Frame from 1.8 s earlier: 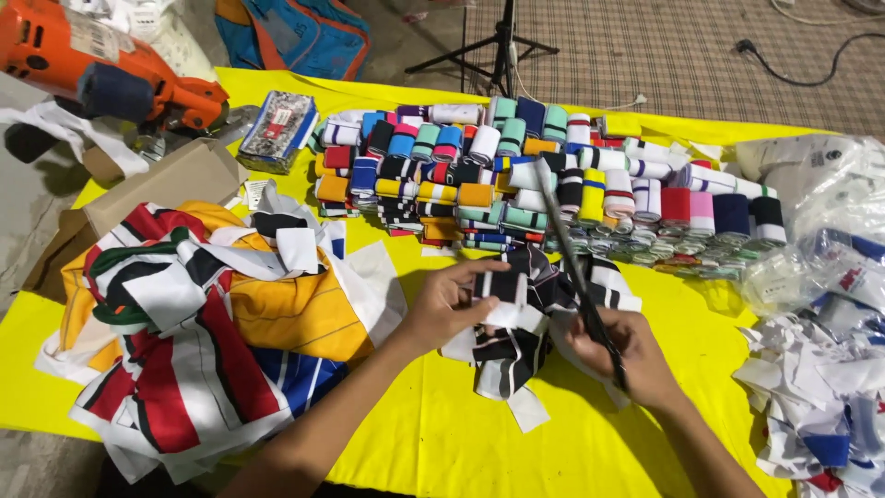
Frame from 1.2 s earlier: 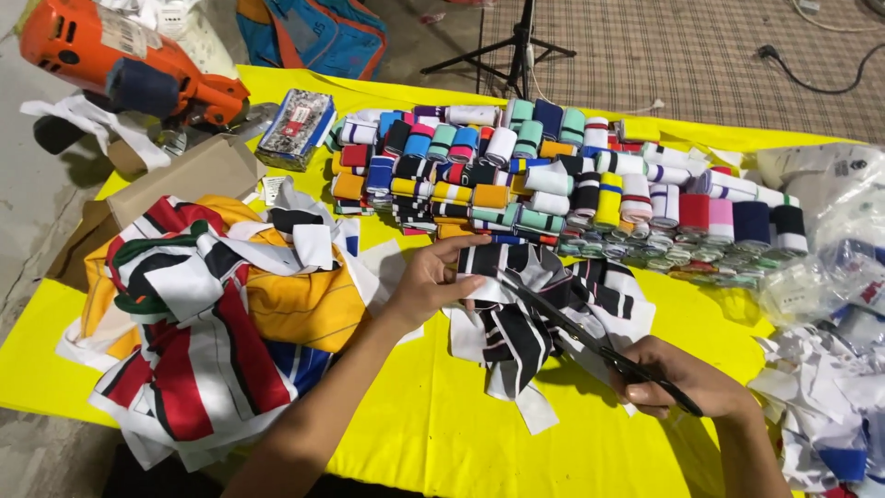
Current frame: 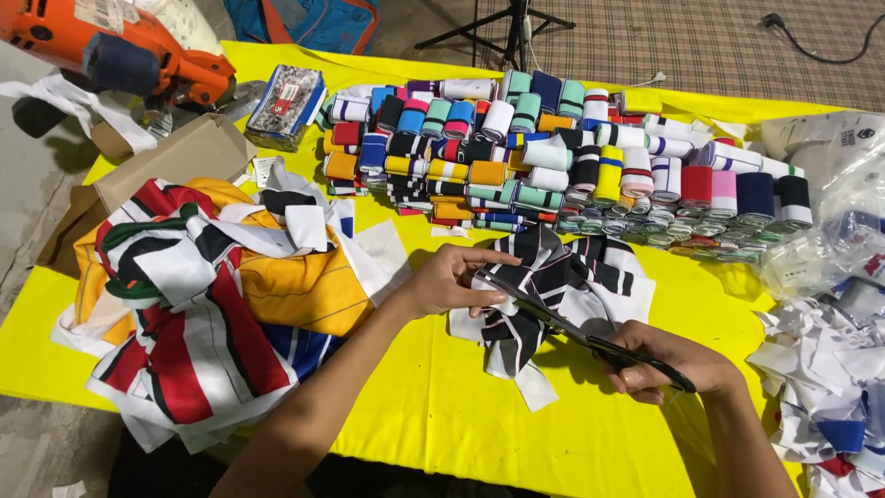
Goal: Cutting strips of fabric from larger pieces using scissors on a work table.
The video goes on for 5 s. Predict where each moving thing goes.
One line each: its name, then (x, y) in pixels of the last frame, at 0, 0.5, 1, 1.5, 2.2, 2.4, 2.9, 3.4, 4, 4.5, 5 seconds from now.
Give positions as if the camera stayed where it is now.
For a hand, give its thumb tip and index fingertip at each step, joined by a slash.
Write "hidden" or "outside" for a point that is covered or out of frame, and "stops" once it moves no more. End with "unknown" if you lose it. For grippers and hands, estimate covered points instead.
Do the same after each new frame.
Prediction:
black tailor scissors: (581, 335) (574, 327) (577, 323) (574, 323) (573, 327) (570, 327) (566, 328) (567, 331) (564, 328) stops
left hand: (503, 298)/(516, 264) (504, 296)/(516, 259) (508, 294)/(517, 255) (508, 296)/(518, 255) (508, 297)/(520, 257) (509, 299)/(522, 259) (511, 308)/(529, 267) (512, 309)/(530, 265) stops
right hand: (623, 380)/(618, 392) (621, 374)/(613, 385) (623, 368)/(610, 388) (619, 366)/(609, 389) (614, 366)/(619, 386) (611, 367)/(624, 388) (618, 375)/(619, 395) (611, 374)/(623, 393) (615, 370)/(615, 395) (618, 364)/(605, 395) (610, 371)/(601, 397)

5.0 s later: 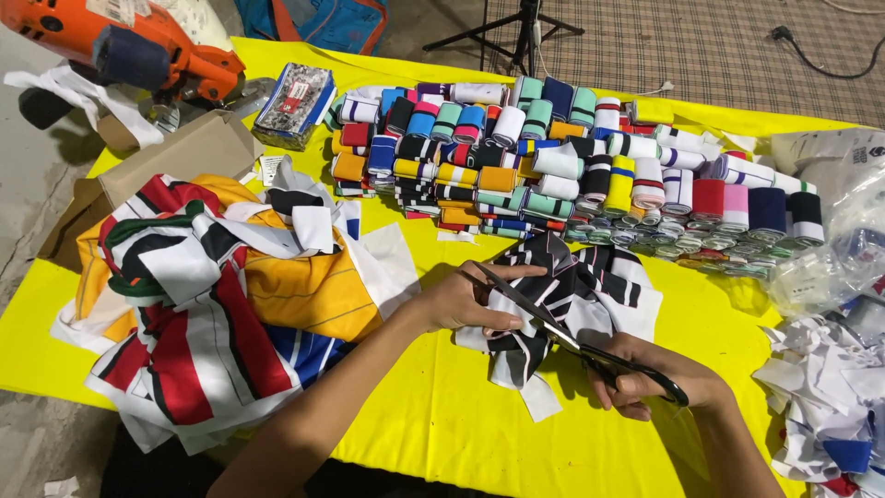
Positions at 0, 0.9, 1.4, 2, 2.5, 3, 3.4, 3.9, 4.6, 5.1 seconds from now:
black tailor scissors: (573, 344) (567, 342) (561, 340) (578, 295) (580, 291) (631, 316) stops
black fabric strip with white stripes: (512, 318) (513, 319) (512, 322) (510, 302) (527, 308) (519, 312) (530, 291) (566, 309) (569, 334) (544, 309)
left hand: (520, 323)/(542, 272) (521, 320)/(541, 266) (523, 327)/(547, 269) (487, 270)/(495, 261) (509, 294)/(518, 279) (477, 268)/(480, 254) (500, 273)/(517, 238) (544, 316)/(543, 236) (526, 416)/(541, 404) (506, 273)/(516, 268)
right hand: (619, 387)/(607, 412) (611, 382)/(610, 408) (602, 381)/(616, 403) (581, 351)/(609, 349) (601, 338)/(593, 304) (560, 291)/(559, 287) (504, 350)/(521, 329) (603, 257)/(567, 239) (618, 224)/(597, 196) (528, 358)/(514, 334)

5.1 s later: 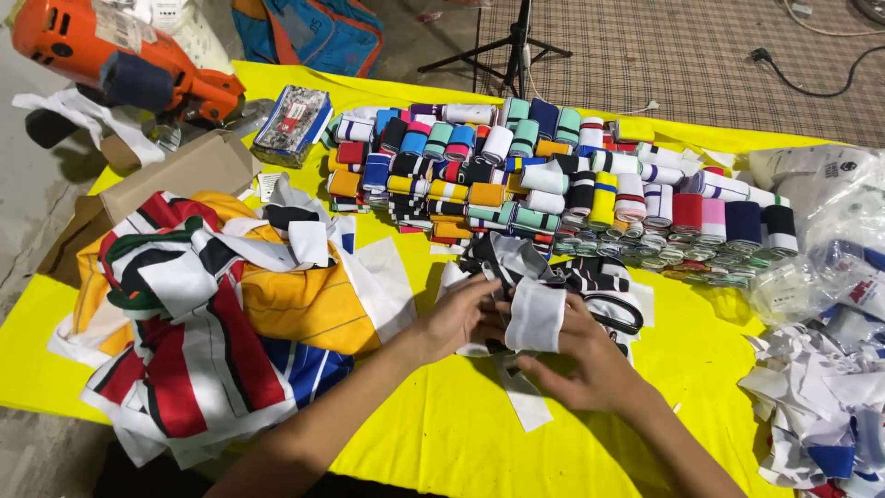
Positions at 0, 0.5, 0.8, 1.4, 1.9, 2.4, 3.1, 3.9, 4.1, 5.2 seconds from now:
black fabric strip with white stripes: (534, 318) (538, 321) (544, 323) (580, 297) (513, 334) (536, 311) (528, 315) (531, 323) (533, 309) (515, 331)
left hand: (497, 283)/(508, 279) (517, 307)/(516, 264) (510, 299)/(523, 287) (504, 308)/(519, 287) (501, 307)/(519, 270) (502, 311)/(511, 296) (527, 319)/(521, 315) (528, 308)/(535, 298) (533, 271)/(540, 267) (509, 235)/(510, 235)
right hand: (517, 365)/(504, 342) (527, 364)/(530, 349) (529, 356)/(530, 327) (627, 301)/(623, 248) (524, 359)/(505, 331) (561, 312)/(551, 306) (541, 325)/(551, 345) (533, 335)/(535, 309) (522, 337)/(520, 323) (510, 418)/(512, 438)

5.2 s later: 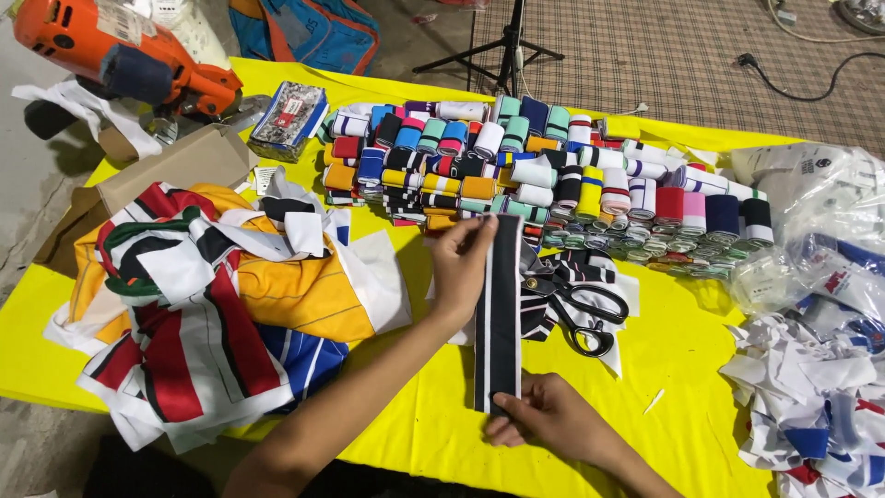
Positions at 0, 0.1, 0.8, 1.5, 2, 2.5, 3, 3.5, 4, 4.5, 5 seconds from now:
left hand: (493, 223)/(494, 224) (502, 233)/(504, 233) (511, 258)/(513, 256) (511, 271)/(519, 256) (498, 261)/(497, 273) (495, 275)/(500, 245) (503, 280)/(514, 250) (512, 288)/(517, 256) (507, 276)/(517, 262) (500, 273)/(517, 265) (511, 274)/(524, 255)
right hand: (495, 399)/(497, 418) (501, 395)/(529, 443) (526, 279)/(528, 265) (538, 273)/(539, 263) (517, 289)/(515, 284) (516, 299)/(513, 288) (526, 284)/(528, 246) (539, 274)/(538, 273) (534, 281)/(533, 268) stops

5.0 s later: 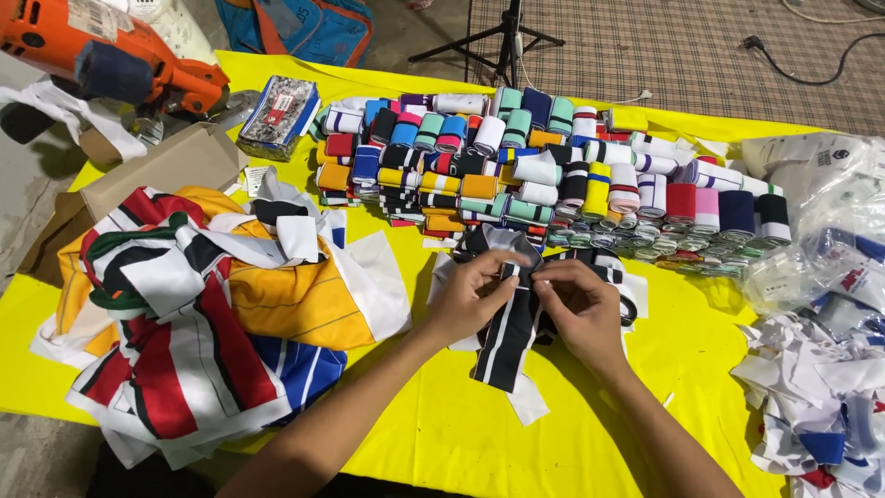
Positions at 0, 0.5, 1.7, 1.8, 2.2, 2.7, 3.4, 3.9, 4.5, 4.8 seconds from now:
black fabric strip with white stripes: (507, 332) (507, 331) (505, 322) (507, 320) (508, 318) (507, 313) (511, 305) stops

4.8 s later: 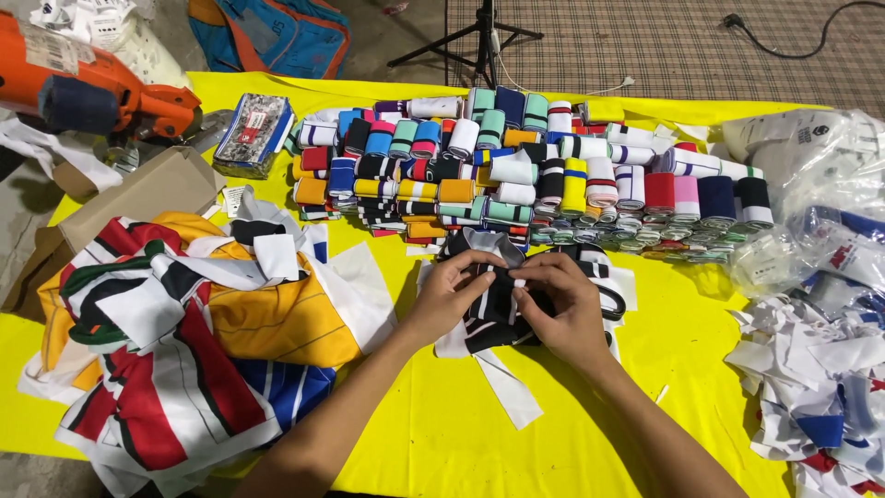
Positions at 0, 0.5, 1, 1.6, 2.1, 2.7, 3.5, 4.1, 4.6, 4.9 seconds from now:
black fabric strip with white stripes: (494, 306) (496, 305) (501, 302) (510, 325) (514, 330) (510, 312) (504, 310) stops
left hand: (491, 276)/(502, 260) (498, 287)/(503, 256) (500, 290)/(502, 257) (518, 337)/(521, 286) (508, 368)/(519, 287) (510, 288)/(513, 288) (498, 281)/(500, 267) (498, 288)/(500, 282) (505, 299)/(509, 265) (502, 292)/(504, 266)
right hand: (515, 292)/(514, 273) (511, 291)/(515, 268) (533, 276)/(526, 261) (544, 271)/(539, 255) (526, 283)/(540, 240) (514, 314)/(523, 258) (517, 293)/(517, 272) (525, 298)/(520, 286) (516, 291)/(521, 266) (521, 288)/(522, 273)

